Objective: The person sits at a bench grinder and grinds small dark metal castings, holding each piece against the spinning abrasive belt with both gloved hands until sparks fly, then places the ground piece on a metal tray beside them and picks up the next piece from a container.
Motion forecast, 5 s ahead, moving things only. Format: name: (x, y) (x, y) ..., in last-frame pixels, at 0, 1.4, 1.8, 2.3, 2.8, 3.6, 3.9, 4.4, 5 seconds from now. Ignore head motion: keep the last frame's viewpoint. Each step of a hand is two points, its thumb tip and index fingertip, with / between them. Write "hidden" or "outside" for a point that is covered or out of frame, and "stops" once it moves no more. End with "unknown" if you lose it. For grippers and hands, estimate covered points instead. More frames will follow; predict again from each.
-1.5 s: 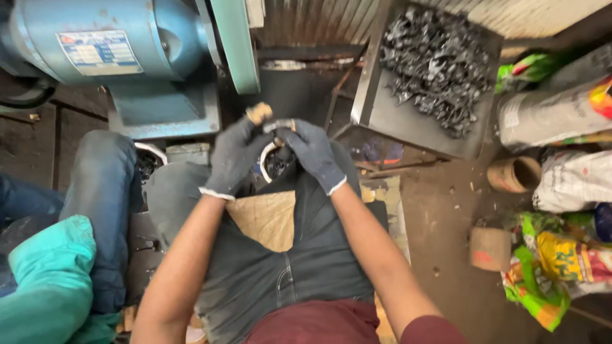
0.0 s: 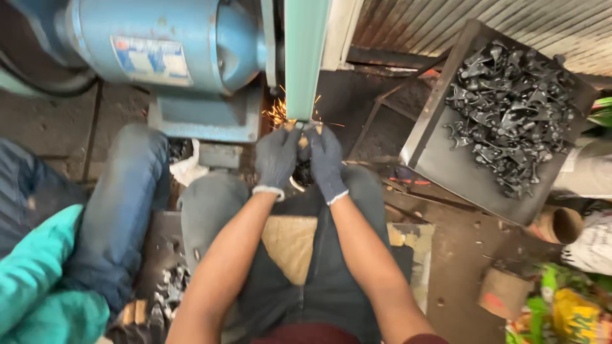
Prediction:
small dark metal casting: (302, 126) (305, 129) (306, 139) (307, 139) (294, 131) (307, 128) (325, 132) (306, 170) (300, 130)
left hand: (298, 128)/(291, 135) (306, 128)/(302, 138) (300, 149)/(296, 141) (294, 145)/(298, 134) (290, 138)/(284, 141) (309, 132)/(305, 141) (316, 136)/(309, 142) (302, 170)/(304, 171) (298, 125)/(296, 128)
right hand: (310, 128)/(306, 125) (316, 133)/(312, 137) (309, 145)/(311, 139) (307, 147)/(306, 141) (302, 138)/(300, 138) (318, 126)/(314, 129) (323, 141)/(329, 127) (300, 187)/(297, 156) (296, 128)/(293, 130)

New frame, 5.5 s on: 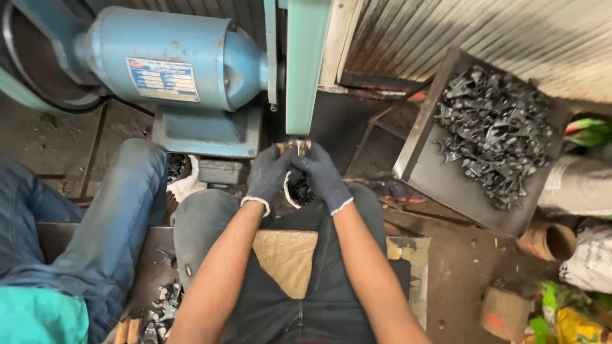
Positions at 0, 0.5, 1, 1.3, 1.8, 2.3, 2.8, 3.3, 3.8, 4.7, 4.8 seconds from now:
small dark metal casting: (298, 147) (303, 167) (297, 142) (303, 153) (309, 136) hidden hidden hidden hidden hidden hidden
small dark metal casting: hidden hidden hidden hidden hidden hidden hidden hidden (362, 170) (288, 141) (294, 143)
left hand: (293, 152)/(286, 158) (297, 161)/(295, 175) (293, 141)/(296, 153) (300, 159)/(295, 167) (305, 151)/(316, 144) (328, 225)/(332, 220) (335, 221)/(335, 210) (337, 223)/(341, 203) (325, 199)/(325, 171) (277, 144)/(274, 151) (286, 146)/(283, 150)
right hand: (294, 158)/(290, 145) (298, 179)/(293, 155) (295, 151)/(289, 141) (306, 160)/(306, 145) (318, 122)/(318, 115) (488, 180)/(521, 182) (419, 183)/(426, 174) (480, 188)/(501, 184) (361, 175)/(365, 165) (292, 144)/(290, 142) (299, 145)/(297, 144)

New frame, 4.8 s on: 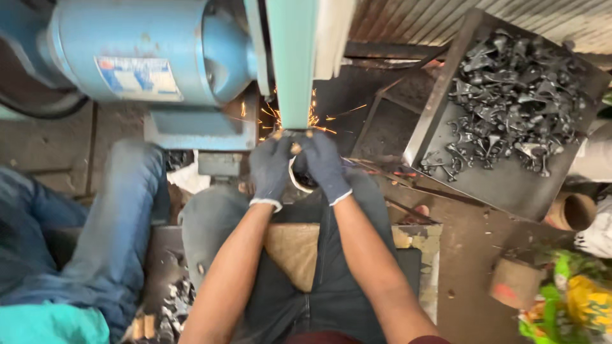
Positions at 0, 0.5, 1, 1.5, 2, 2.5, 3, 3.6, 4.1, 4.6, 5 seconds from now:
small dark metal casting: (295, 134) (316, 144) (324, 129) (301, 132) (305, 132) (309, 140) (309, 140) (289, 137) (306, 131) (313, 126) (304, 148)
left hand: (285, 138)/(283, 141) (310, 150)/(299, 158) (318, 136)/(305, 146) (301, 137)/(300, 136) (304, 131)/(299, 143) (300, 152)/(294, 147) (297, 155)/(290, 146) (288, 143)/(281, 148) (298, 140)/(291, 150) (312, 131)/(309, 137) (298, 151)/(294, 150)
right hand: (300, 136)/(298, 134) (320, 151)/(316, 142) (330, 135)/(330, 127) (311, 140)/(307, 135) (315, 139)/(314, 144) (315, 140)/(308, 136) (308, 148)/(308, 133) (301, 138)/(299, 140) (314, 136)/(311, 136) (325, 127)/(321, 130) (301, 163)/(309, 141)

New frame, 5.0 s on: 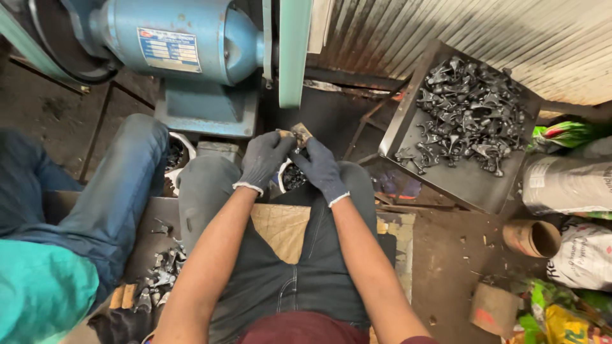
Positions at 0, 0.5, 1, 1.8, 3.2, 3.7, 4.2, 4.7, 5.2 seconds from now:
small dark metal casting: (296, 140) (291, 135) (294, 127) (297, 143) (307, 119) hidden hidden hidden hidden
small dark metal casting: hidden hidden hidden hidden hidden (427, 149) (309, 153) (291, 135) (303, 125)
left hand: (291, 139)/(287, 141) (285, 135)/(285, 143) (286, 127)/(288, 138) (292, 141)/(285, 156) (295, 137)/(299, 135) (315, 162)/(307, 162) (303, 161)/(299, 142) (282, 135)/(272, 143) (301, 123)/(298, 129)
right hand: (293, 154)/(301, 136) (286, 144)/(283, 131) (290, 138)/(284, 126) (294, 155)/(289, 133) (312, 123)/(319, 114) (427, 152)/(436, 147) (308, 162)/(308, 149) (292, 135)/(286, 136) (312, 127)/(310, 125)

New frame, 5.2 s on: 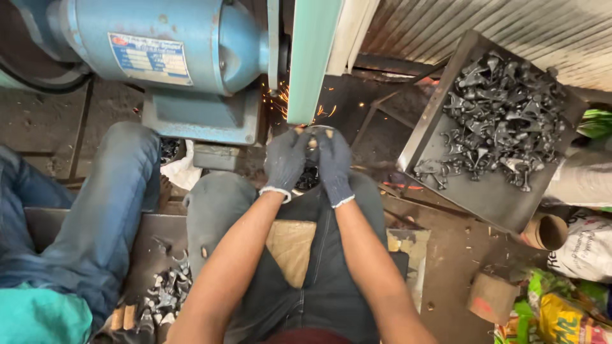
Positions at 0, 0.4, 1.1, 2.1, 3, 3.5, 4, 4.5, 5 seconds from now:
small dark metal casting: (312, 130) (299, 130) (313, 143) (310, 126) (294, 129) (302, 126) (317, 141) (310, 156) (299, 127)
left hand: (311, 130)/(306, 135) (295, 137)/(288, 141) (310, 150)/(300, 147) (308, 129)/(304, 134) (290, 132)/(284, 138) (303, 131)/(298, 139) (311, 142)/(306, 138) (304, 156)/(311, 162) (293, 126)/(295, 137)
right hand: (323, 132)/(319, 129) (307, 138)/(302, 136) (317, 152)/(318, 144) (318, 133)/(315, 135) (302, 130)/(299, 130) (316, 126)/(314, 128) (312, 151)/(323, 133) (307, 175)/(302, 148) (298, 131)/(292, 125)

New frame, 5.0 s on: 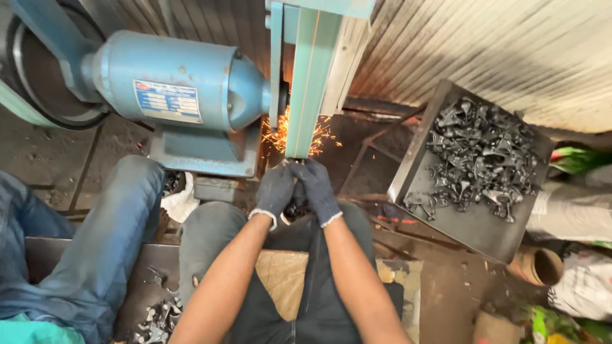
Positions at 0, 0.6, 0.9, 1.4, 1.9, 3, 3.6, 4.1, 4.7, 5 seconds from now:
small dark metal casting: (295, 162) (297, 167) (301, 181) (296, 164) (306, 172) hidden hidden hidden hidden hidden
small dark metal casting: hidden hidden hidden hidden hidden (423, 189) (310, 184) (285, 164) (307, 174) (299, 163)
left hand: (290, 161)/(291, 172) (288, 164)/(284, 171) (296, 179)/(294, 186) (289, 169)/(294, 173) (303, 178)/(300, 185) (324, 210)/(319, 204) (301, 199)/(293, 187) (275, 168)/(273, 175) (302, 177)/(292, 180) (297, 166)/(289, 177)
right hand: (295, 166)/(289, 161) (290, 171)/(289, 164) (296, 195)/(294, 171) (291, 169)/(288, 165) (309, 178)/(311, 165) (418, 191)/(436, 186) (318, 196)/(313, 191) (290, 170)/(287, 166) (311, 183)/(309, 174) (307, 169)/(303, 163)

